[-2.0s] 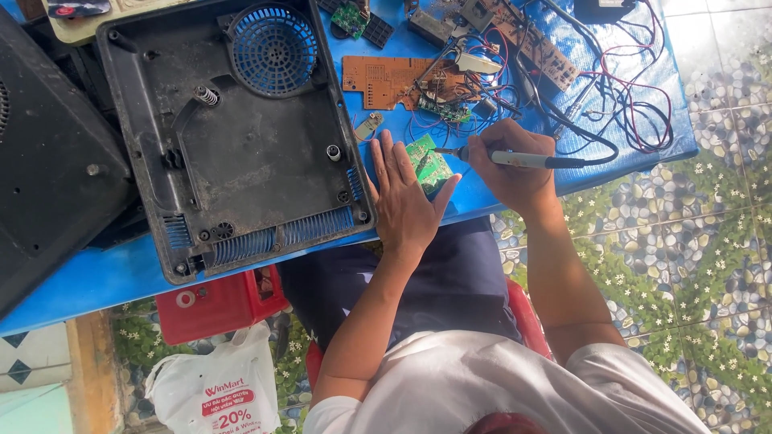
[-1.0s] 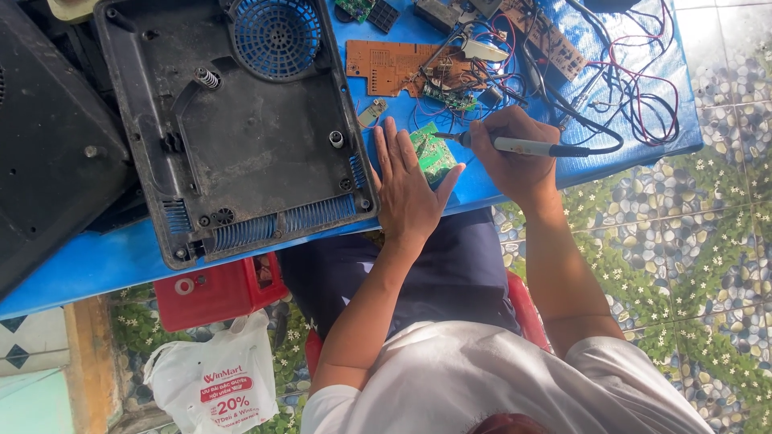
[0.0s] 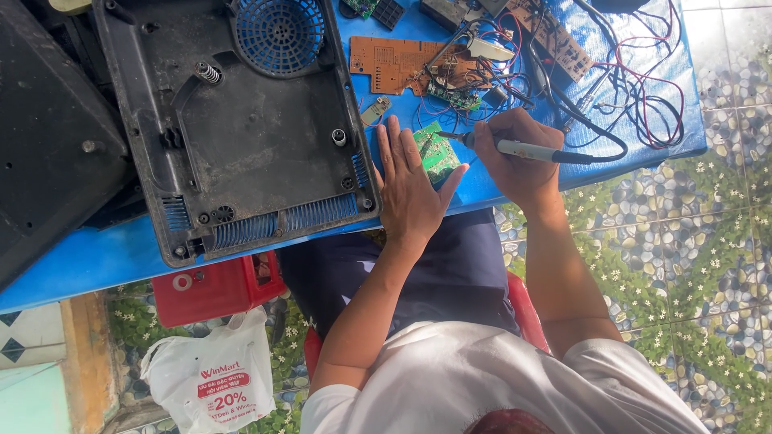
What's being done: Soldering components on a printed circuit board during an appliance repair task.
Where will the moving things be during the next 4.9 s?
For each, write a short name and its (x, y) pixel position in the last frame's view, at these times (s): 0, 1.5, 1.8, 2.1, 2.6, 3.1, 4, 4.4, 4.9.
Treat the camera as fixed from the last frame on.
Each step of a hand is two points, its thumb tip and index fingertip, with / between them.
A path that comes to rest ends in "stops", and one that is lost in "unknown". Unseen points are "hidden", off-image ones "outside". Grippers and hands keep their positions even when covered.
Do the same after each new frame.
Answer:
grey and white soldering iron: (516, 148) (532, 155) (538, 160) stops
right hand: (479, 125)/(484, 136) (494, 129)/(501, 140) (501, 132)/(507, 147) (498, 135)/(506, 149) (499, 136)/(506, 150) (502, 137)/(509, 150) (500, 135)/(504, 149) stops

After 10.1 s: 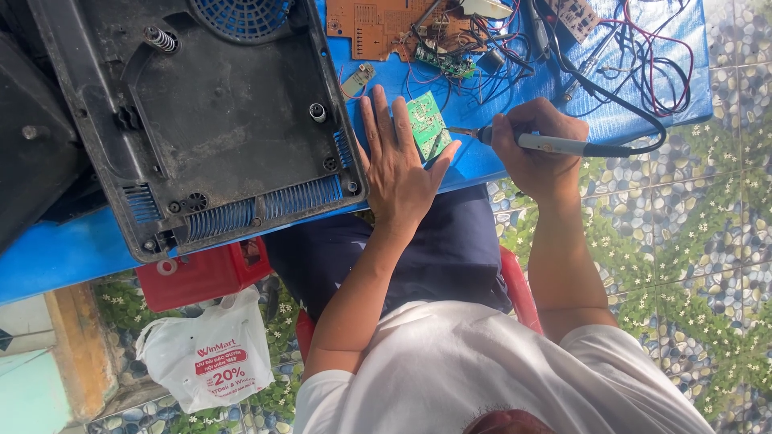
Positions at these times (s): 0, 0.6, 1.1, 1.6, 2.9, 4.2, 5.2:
grey and white soldering iron: (537, 142) (534, 145) (529, 147) (529, 146) (523, 135) stops
right hand: (501, 110)/(505, 126) (496, 114)/(503, 129) (490, 116)/(498, 129) (490, 115)/(498, 128) (481, 109)/(491, 132) (485, 103)/(500, 133) (482, 104)/(497, 130)

